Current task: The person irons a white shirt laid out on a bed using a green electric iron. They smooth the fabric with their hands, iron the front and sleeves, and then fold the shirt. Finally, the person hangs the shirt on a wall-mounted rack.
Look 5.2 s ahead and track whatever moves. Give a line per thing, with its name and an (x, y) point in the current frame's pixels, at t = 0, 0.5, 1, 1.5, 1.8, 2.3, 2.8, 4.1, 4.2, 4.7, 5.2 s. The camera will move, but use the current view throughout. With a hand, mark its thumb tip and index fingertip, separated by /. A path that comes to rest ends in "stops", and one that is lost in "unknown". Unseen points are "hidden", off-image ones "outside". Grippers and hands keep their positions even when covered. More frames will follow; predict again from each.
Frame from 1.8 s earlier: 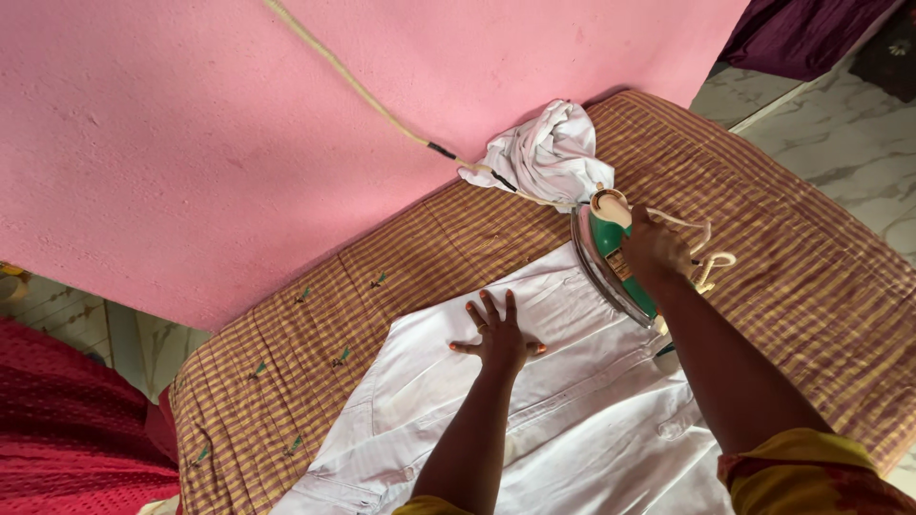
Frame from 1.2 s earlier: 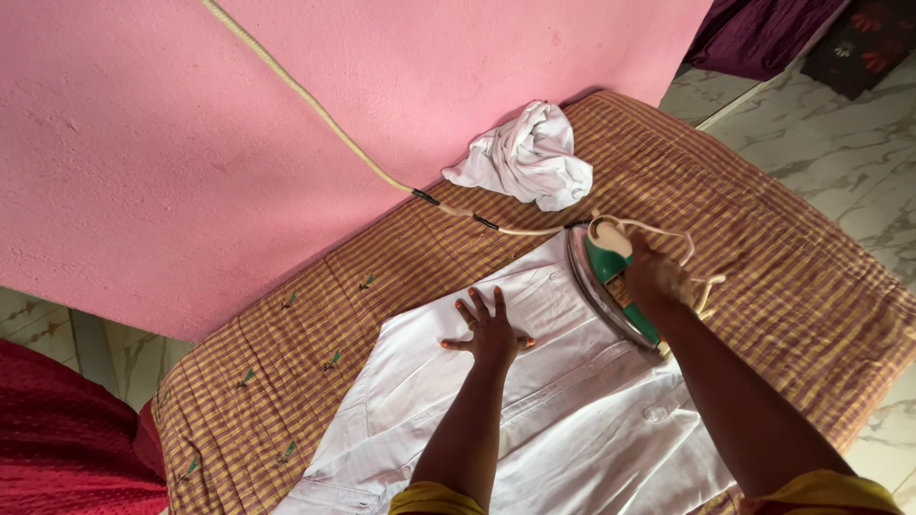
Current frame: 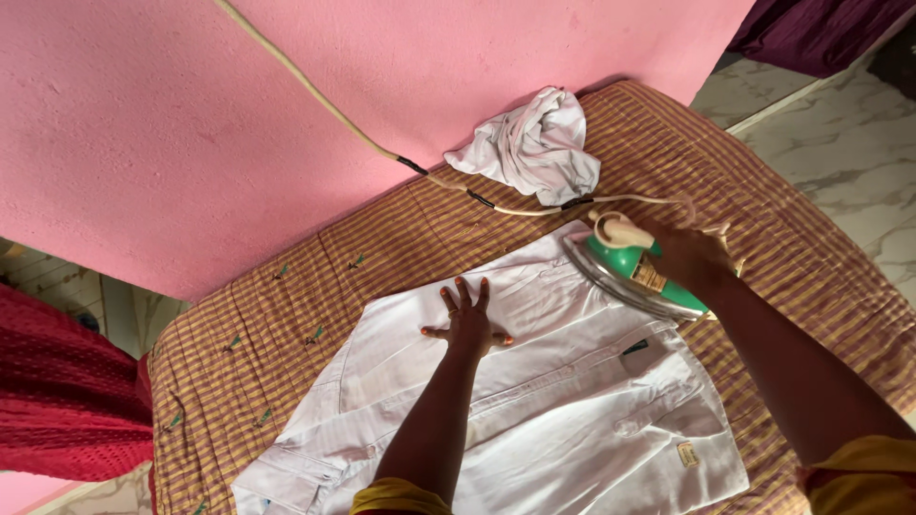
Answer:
green electric iron: (637, 269) (621, 265) (582, 299) (566, 302) (551, 296) (491, 305) (480, 323) (419, 337) (420, 352) (401, 354) (392, 388)
left hand: (515, 346)/(485, 278) (492, 365)/(484, 283) (465, 345)/(439, 299) (401, 357)/(376, 322) (382, 361)/(359, 326) (364, 362)/(359, 330) (344, 363)/(329, 347) (321, 366)/(322, 351) (321, 365)/(321, 350) (326, 409)/(310, 375) (312, 383)/(312, 361)
right hand: (647, 258)/(643, 228) (629, 257)/(622, 227) (599, 295)/(579, 269) (580, 296)/(558, 265) (560, 293)/(553, 265) (497, 300)/(483, 269) (489, 316)/(481, 293) (422, 332)/(415, 307) (429, 347)/(415, 320) (407, 348)/(401, 318) (400, 383)/(389, 355)

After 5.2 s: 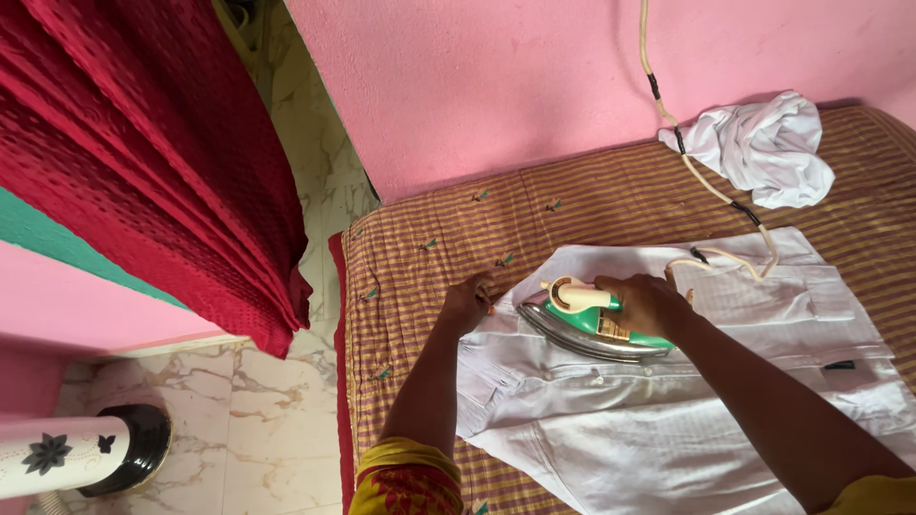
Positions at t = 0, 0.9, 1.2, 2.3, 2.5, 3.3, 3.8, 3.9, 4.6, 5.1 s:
green electric iron: (593, 320) (574, 316) (567, 283) (627, 314) (642, 295) (725, 294) (800, 330) (782, 360) outside (609, 507)
left hand: (486, 300)/(491, 281) (489, 297)/(484, 289) (487, 300)/(483, 288) (552, 281)/(549, 249) (576, 299)/(558, 264) (580, 303)/(560, 266) (540, 345)/(539, 328) (531, 359)/(530, 351) (506, 433)/(492, 424) (497, 434)/(487, 415)
right hand: (605, 318)/(597, 290) (586, 309)/(586, 281) (582, 275)/(582, 249) (649, 304)/(650, 284) (664, 285)/(666, 269) (746, 282)/(754, 262) (815, 310)/(849, 294) (794, 338)/(833, 321) (607, 500)/(638, 474) (599, 490)/(625, 466)

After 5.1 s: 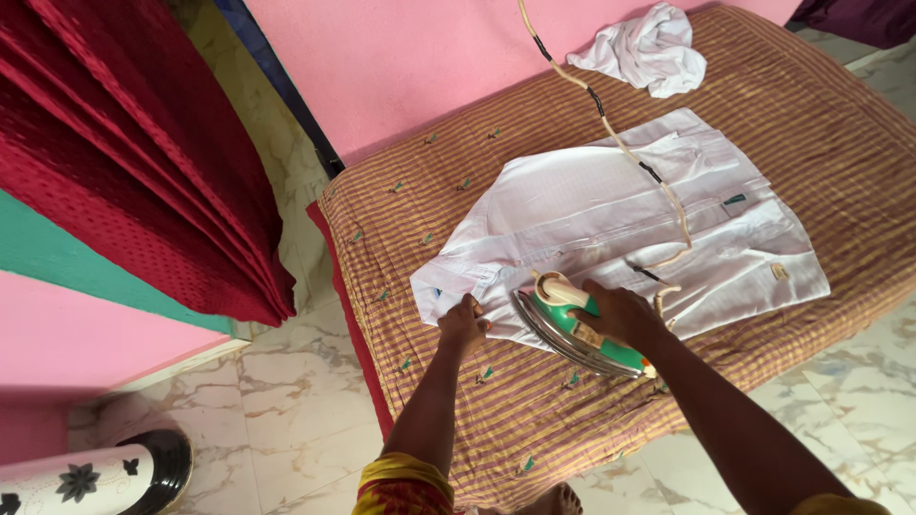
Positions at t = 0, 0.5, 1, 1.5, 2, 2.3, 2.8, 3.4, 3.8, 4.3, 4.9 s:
green electric iron: (580, 328) (589, 325) (624, 335) (595, 306) (642, 346) (643, 311) (659, 277) (706, 304) (701, 268) (741, 308) (755, 266)
left hand: (488, 322)/(476, 311) (479, 320)/(473, 309) (535, 332)/(519, 317) (535, 333)/(516, 319) (549, 307)/(549, 295) (579, 308)/(566, 273) (586, 304)/(569, 264) (618, 300)/(606, 261) (636, 302)/(616, 260) (633, 301)/(618, 261) (678, 307)/(658, 259)
right hand: (569, 315)/(585, 297) (577, 313)/(586, 289) (615, 320)/(627, 299) (589, 290)/(602, 269) (641, 332)/(662, 317) (645, 294)/(668, 283) (661, 262)/(677, 244) (710, 292)/(736, 280) (707, 252)/(727, 242) (750, 293)/(770, 282) (773, 252)/(783, 243)

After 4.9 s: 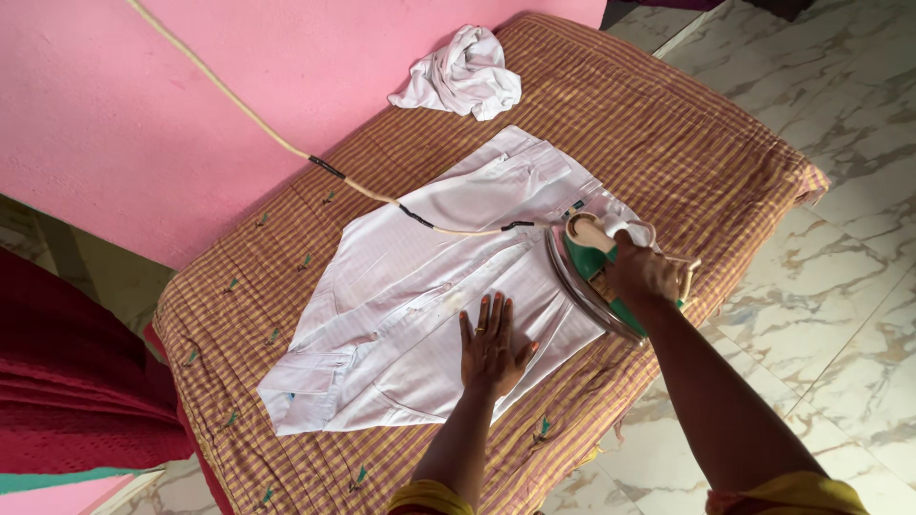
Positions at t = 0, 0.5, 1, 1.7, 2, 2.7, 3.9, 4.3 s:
green electric iron: (601, 278) (627, 292) (705, 206) (610, 264) (611, 246) (632, 232) (666, 260) (656, 268)
left hand: (535, 344)/(507, 297) (534, 346)/(507, 298) (536, 343)/(512, 296) (536, 342)/(535, 307) (535, 342)/(548, 311) (536, 344)/(550, 315) stops
right hand: (612, 260)/(619, 248) (643, 277)/(658, 267) (706, 193)/(738, 168) (605, 249)/(622, 229) (620, 232)/(625, 210) (650, 212)/(659, 192) (679, 240)/(700, 220) (649, 246)/(672, 225)

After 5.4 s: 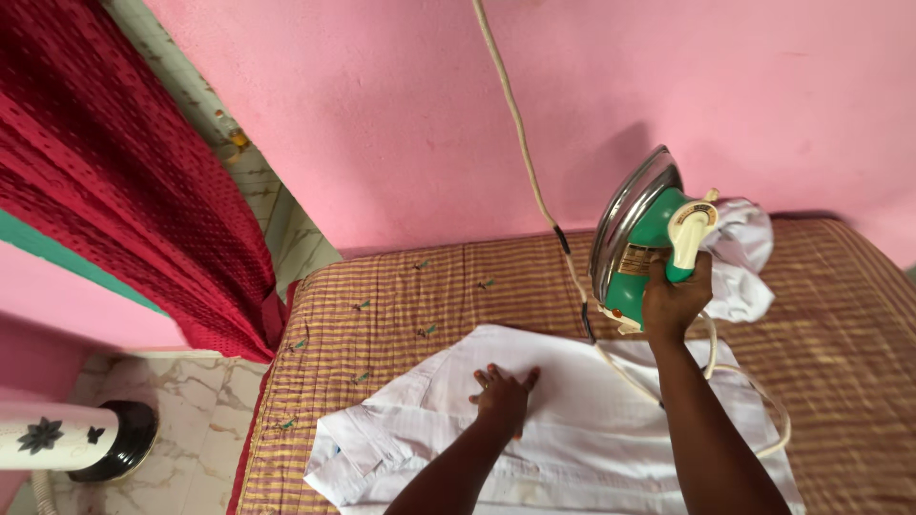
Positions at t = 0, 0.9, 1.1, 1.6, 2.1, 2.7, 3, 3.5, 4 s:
green electric iron: (648, 243) (613, 222) (624, 242) (617, 254) (619, 256) (610, 258) stops
white collared shirt: (551, 436) (551, 436) (551, 436) (551, 436) (551, 436) (551, 436) (551, 436) (578, 473) outside
left hand: (513, 435)/(536, 366) (510, 434)/(537, 365) (511, 433)/(537, 365) (513, 432)/(537, 361) (512, 430)/(535, 372) (501, 509)/(519, 474) outside/(427, 497) (336, 480)/(335, 450) (390, 506)/(394, 488)
right hand: (656, 257)/(671, 257) (614, 242)/(635, 239) (611, 270)/(642, 261) (592, 295)/(619, 276) (607, 317)/(629, 290) (582, 422)/(586, 414) (505, 460)/(510, 450) (403, 503)/(411, 483) outside/(396, 470)

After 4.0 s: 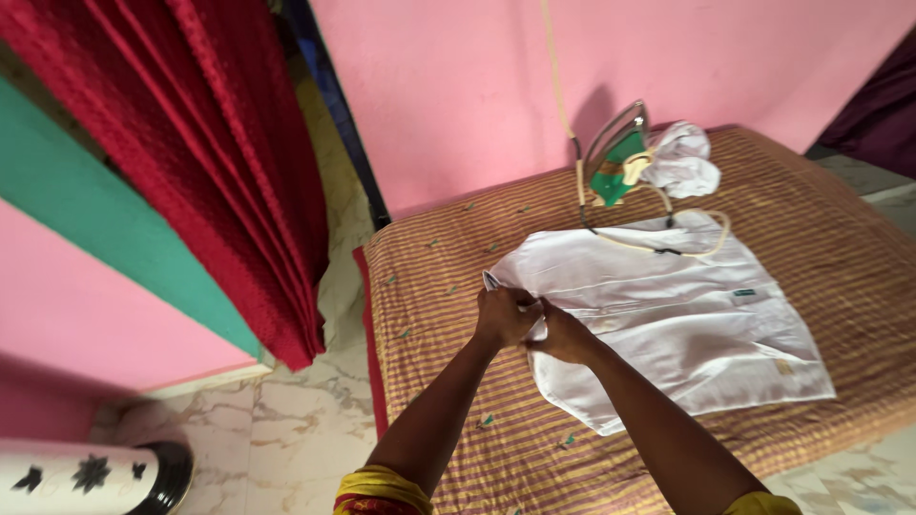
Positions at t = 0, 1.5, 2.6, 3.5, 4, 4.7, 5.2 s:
white collared shirt: (658, 318) outside outside outside outside outside outside
left hand: (540, 307)/(535, 305) outside unknown

